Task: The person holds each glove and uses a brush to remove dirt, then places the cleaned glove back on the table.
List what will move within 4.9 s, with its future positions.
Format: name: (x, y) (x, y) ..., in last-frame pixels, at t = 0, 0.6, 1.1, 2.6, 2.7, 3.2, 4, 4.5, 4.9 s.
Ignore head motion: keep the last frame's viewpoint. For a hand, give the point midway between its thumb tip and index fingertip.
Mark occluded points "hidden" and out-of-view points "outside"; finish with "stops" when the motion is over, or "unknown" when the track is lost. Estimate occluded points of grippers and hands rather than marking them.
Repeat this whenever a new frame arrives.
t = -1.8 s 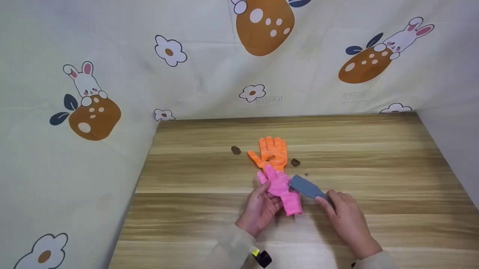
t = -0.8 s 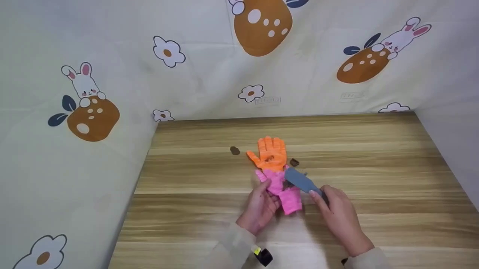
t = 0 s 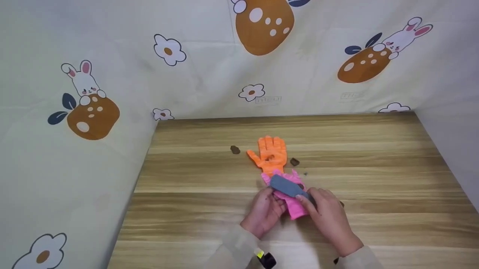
pink glove: (290, 194) (287, 192) (281, 190) (278, 188) (277, 188) (277, 187) stops
blue-gray brush: (291, 190) (294, 190) (299, 191) (306, 191) (306, 192) (308, 192) (312, 192) (313, 193) (317, 190)
left hand: (276, 185) (276, 184) (274, 183) (270, 182) (270, 182) (270, 181) (269, 180) (264, 177) (261, 175)
right hand: (298, 201) (303, 202) (305, 202) (312, 203) (312, 203) (314, 203) (317, 204) (320, 204) (325, 202)

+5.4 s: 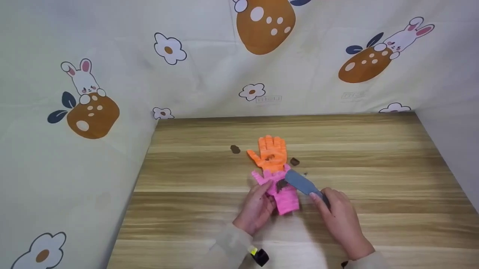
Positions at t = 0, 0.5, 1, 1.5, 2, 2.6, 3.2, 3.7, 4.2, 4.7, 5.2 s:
blue-gray brush: (305, 186) (304, 185) (300, 183) (284, 184) (286, 184) (294, 186) (300, 189) (303, 190) (311, 187) (297, 184) (287, 188)
right hand: (312, 198) (311, 197) (306, 194) (292, 195) (294, 194) (301, 195) (307, 197) (311, 199) (318, 194) (304, 195) (295, 198)

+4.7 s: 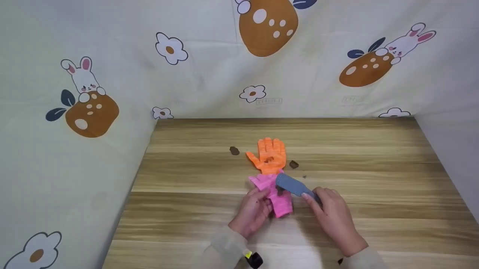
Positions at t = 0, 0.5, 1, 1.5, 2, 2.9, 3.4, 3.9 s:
pink glove: (274, 192) (277, 194) (275, 188) (275, 189) (275, 189) (291, 192) (287, 188) (285, 186)
blue-gray brush: (296, 188) (286, 191) (296, 191) (301, 192) (307, 191) (294, 188) (305, 188) (309, 188)
left hand: (268, 187) (269, 188) (270, 187) (269, 188) (267, 188) (282, 184) stops
right hand: (303, 198) (293, 201) (303, 201) (309, 202) (315, 200) (302, 199) (314, 198) (317, 197)

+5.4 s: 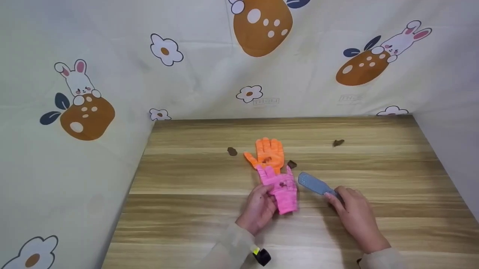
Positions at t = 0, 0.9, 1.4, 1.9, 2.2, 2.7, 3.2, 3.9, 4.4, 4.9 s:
pink glove: (281, 188) (282, 189) (283, 193) (288, 200) (290, 200) (296, 193) (294, 190) (295, 188) (300, 207) (298, 204)
blue-gray brush: (319, 188) (315, 187) (305, 187) (293, 188) (289, 190) (285, 192) (282, 193) (280, 191) (286, 183) (285, 180)
left hand: (271, 184) (271, 185) (275, 187) (279, 189) (281, 190) (287, 193) (285, 194) (287, 194) (291, 199) (295, 205)
right hand: (326, 198) (322, 198) (310, 198) (299, 201) (295, 202) (291, 205) (290, 206) (291, 204) (293, 196) (292, 194)

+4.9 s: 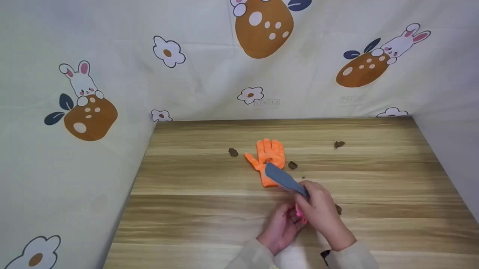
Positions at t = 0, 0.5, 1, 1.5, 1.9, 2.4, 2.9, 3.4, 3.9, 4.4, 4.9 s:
pink glove: (299, 205) (292, 193) (291, 191) (292, 192) (293, 195) (289, 200) (284, 198) (264, 190) (241, 186) (232, 180) (227, 177)
blue-gray brush: (286, 180) (293, 177) (300, 177) (304, 178) (304, 179) (300, 184) (296, 186) (308, 186) (320, 185) (327, 183) (337, 183)
left hand: (296, 206) (292, 197) (284, 191) (282, 189) (283, 188) (285, 191) (282, 194) (259, 190) (235, 186) (228, 179) (219, 178)
right hand: (293, 194) (295, 192) (302, 192) (305, 194) (307, 196) (303, 200) (300, 201) (314, 201) (325, 200) (331, 198) (342, 197)

